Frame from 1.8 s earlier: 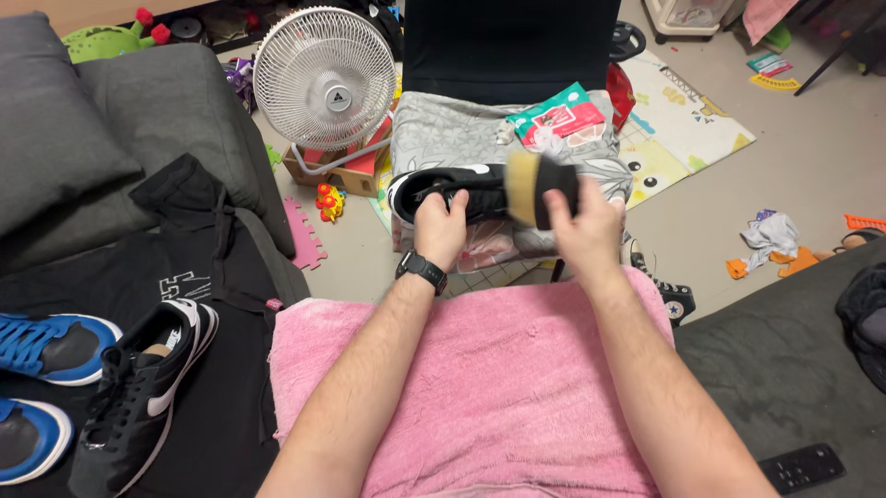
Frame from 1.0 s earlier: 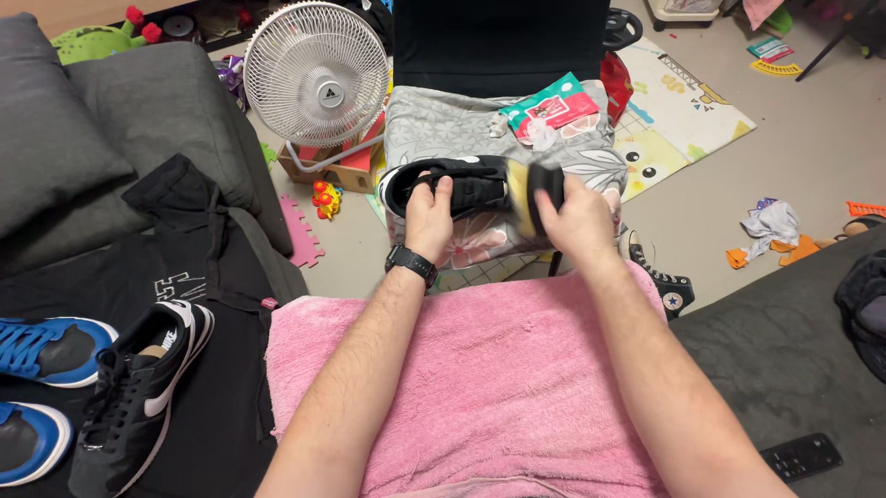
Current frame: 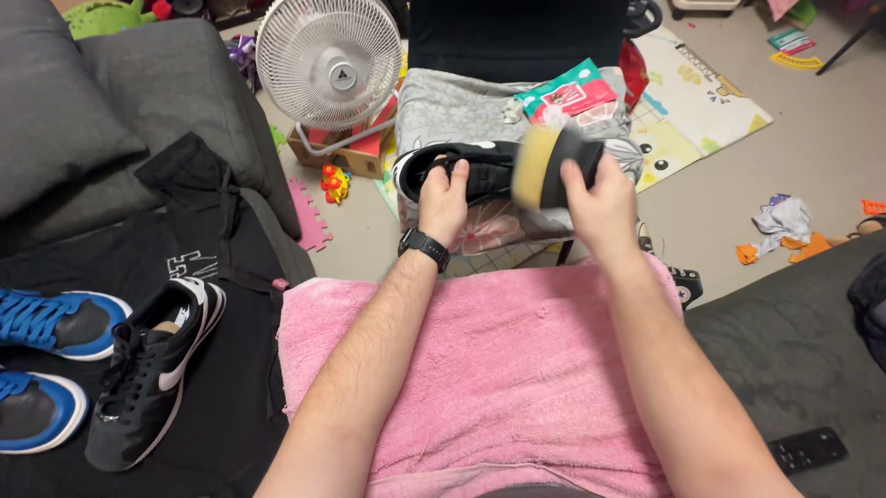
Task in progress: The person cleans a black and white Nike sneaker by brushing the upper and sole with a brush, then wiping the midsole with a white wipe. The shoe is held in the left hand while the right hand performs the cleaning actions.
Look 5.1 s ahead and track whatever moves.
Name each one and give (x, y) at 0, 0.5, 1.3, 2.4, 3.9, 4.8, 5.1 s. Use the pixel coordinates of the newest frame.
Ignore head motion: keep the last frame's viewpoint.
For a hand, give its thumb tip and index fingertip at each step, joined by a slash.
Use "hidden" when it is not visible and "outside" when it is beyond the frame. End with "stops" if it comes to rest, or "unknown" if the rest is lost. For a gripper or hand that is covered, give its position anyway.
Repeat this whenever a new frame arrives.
black and white Nike sneaker: (476, 170) (479, 175) (481, 179) (483, 189) (481, 182) (481, 186) (482, 190)
black brush with yellow bristles: (556, 169) (561, 172) (568, 164) (588, 147) (571, 159) (599, 174) (584, 174)
left hand: (461, 164)/(460, 168) (465, 162)/(463, 166) (463, 161)/(463, 183) (472, 203)/(468, 218) (472, 181)/(467, 209) (466, 196)/(462, 223) (467, 197)/(469, 215)
right hand: (570, 173)/(578, 169) (572, 173)/(582, 170) (580, 170)/(597, 166) (566, 153)/(584, 149) (568, 168)/(588, 157) (617, 169)/(643, 167) (577, 132)/(592, 111)

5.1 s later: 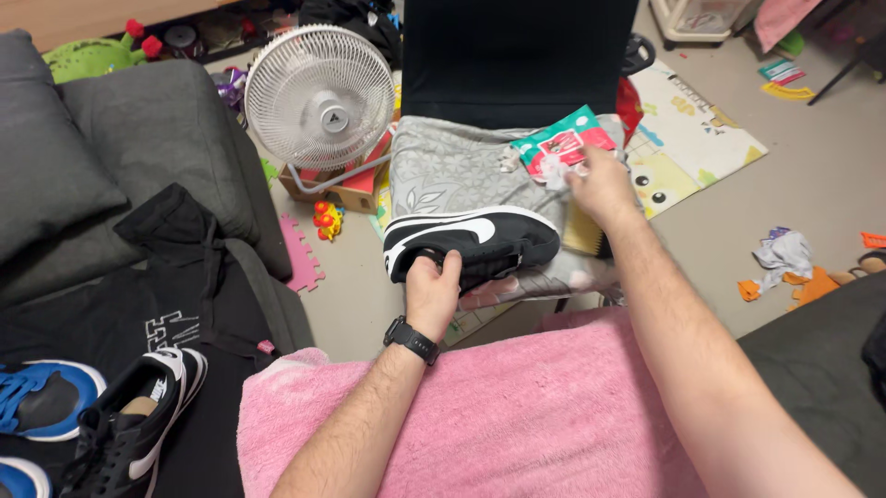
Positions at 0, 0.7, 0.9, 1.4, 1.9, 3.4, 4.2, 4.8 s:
black and white Nike sneaker: (472, 243) (468, 211) (463, 218) (456, 232) (454, 228) (445, 214) stops
white wipe: (556, 172) (633, 189) (605, 228) (568, 245) (529, 256) (480, 254) (468, 226) (463, 221)
left hand: (456, 252)/(459, 268) (460, 235)/(442, 228) (451, 212)/(434, 213) (428, 206)/(410, 211) (423, 207)/(410, 209) (420, 210)/(405, 205) (425, 215)/(411, 213) (434, 220)/(414, 226)
right hand: (569, 174)/(583, 151) (634, 183)/(640, 180) (596, 221)/(604, 203) (573, 237)/(572, 231) (536, 282)/(529, 266) (504, 270)/(497, 258) (490, 235)/(493, 235) (479, 229)/(484, 234)

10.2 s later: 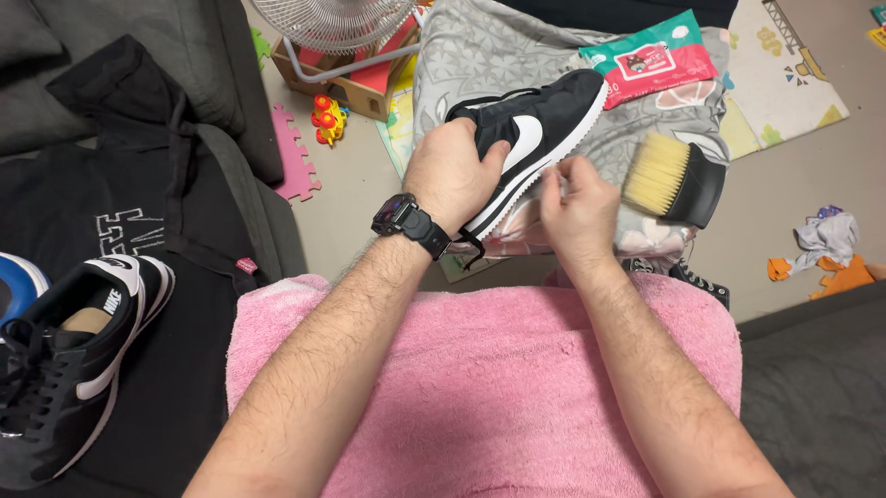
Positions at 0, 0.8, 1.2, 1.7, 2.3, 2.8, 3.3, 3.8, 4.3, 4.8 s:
black and white Nike sneaker: (523, 141) (524, 144) (520, 141) (523, 145) (525, 147) (525, 145) (522, 140) (523, 142) (524, 138) (527, 159)
white wipe: (561, 180) (562, 187) (556, 183) (558, 189) (560, 195) (559, 196) (553, 188) (567, 193) (555, 189) (590, 205)
right hand: (552, 171)/(560, 177) (548, 173)/(556, 181) (551, 175)/(559, 180) (545, 177)/(552, 183) (542, 176)/(550, 182) (542, 183)/(547, 190) (544, 185)/(551, 190) (549, 180)/(552, 188) (544, 180)/(549, 187) (579, 195)/(581, 202)

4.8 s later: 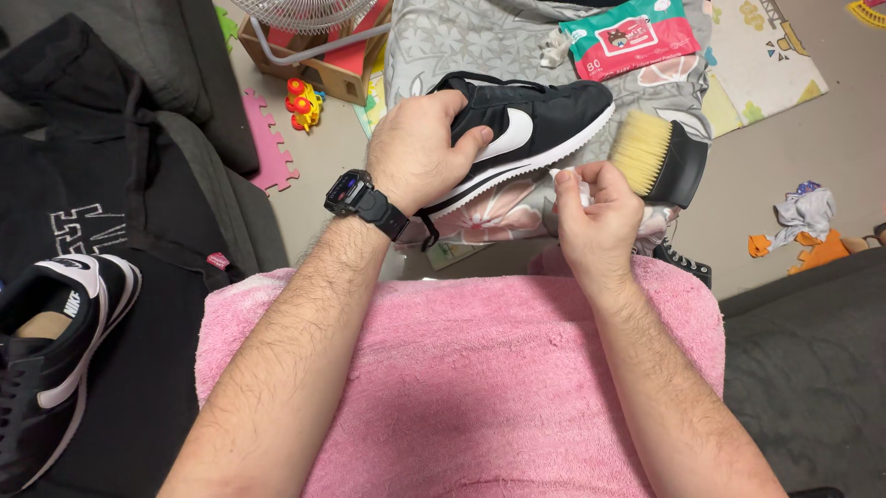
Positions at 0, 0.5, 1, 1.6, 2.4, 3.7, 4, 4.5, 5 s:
white wipe: (574, 184) (543, 195) (518, 185) (551, 169) (544, 170) (561, 172) (561, 176) (580, 170) (603, 158)
right hand: (563, 173)/(565, 180) (539, 180)/(546, 189) (521, 169)/(528, 180) (545, 156)/(553, 166) (539, 161)/(546, 170) (545, 154)/(555, 162) (547, 152)/(555, 160) (560, 144)/(569, 156) (575, 135)/(579, 147)

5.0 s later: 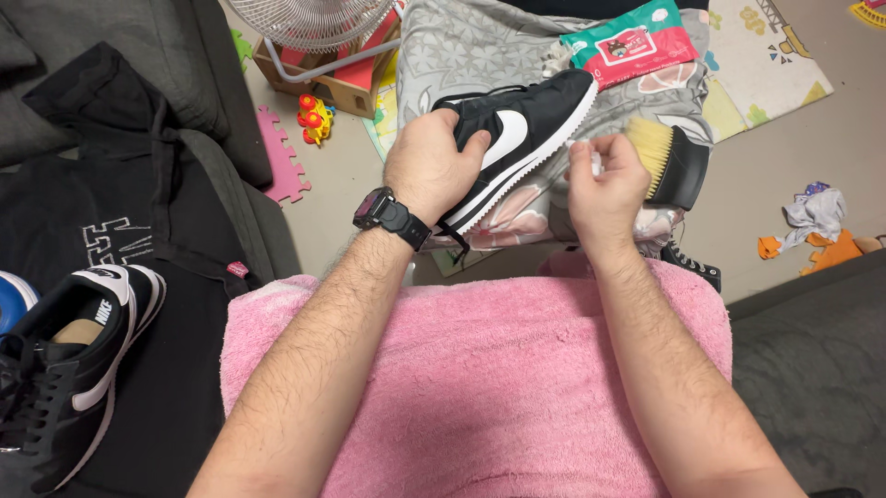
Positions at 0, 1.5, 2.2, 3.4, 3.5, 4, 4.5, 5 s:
white wipe: (590, 158) (625, 192) (625, 192) (625, 192) (625, 192) (625, 192) hidden hidden
small crumpled stained wipe: (555, 59) (602, 68) (516, 153) (511, 164) (520, 173) (526, 171) (540, 152) (547, 134)
left hand: (486, 136)/(460, 141) (468, 126)/(449, 132) (472, 131)/(445, 135) stops
right hand: (574, 142)/(578, 153) (603, 70)/(599, 70) (518, 148)/(521, 152) (514, 176)/(516, 169) (520, 176)/(521, 172) (523, 173)/(525, 168) (541, 158)/(544, 158) (552, 138)/(555, 137)

